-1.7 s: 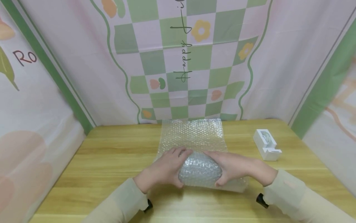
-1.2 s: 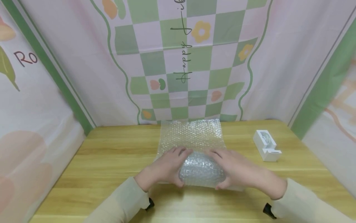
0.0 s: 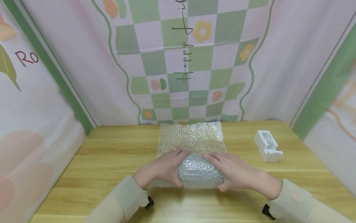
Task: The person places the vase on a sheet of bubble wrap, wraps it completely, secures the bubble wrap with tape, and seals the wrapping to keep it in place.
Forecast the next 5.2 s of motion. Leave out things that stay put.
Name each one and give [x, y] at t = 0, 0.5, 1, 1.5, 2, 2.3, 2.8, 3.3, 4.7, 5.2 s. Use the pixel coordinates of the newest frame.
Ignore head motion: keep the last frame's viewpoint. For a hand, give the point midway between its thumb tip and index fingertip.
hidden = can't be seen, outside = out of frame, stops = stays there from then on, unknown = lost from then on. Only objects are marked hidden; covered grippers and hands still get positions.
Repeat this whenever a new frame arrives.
right hand: [217, 171] [218, 171] [218, 170] [218, 169] [218, 168] [218, 167] [217, 168] [217, 168] [217, 165] [211, 163]

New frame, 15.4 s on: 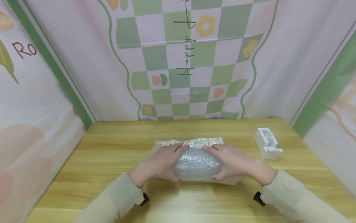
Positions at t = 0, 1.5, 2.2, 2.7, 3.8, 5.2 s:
left hand: [191, 164] [193, 160] [193, 159] [193, 158] [192, 157] [191, 160]

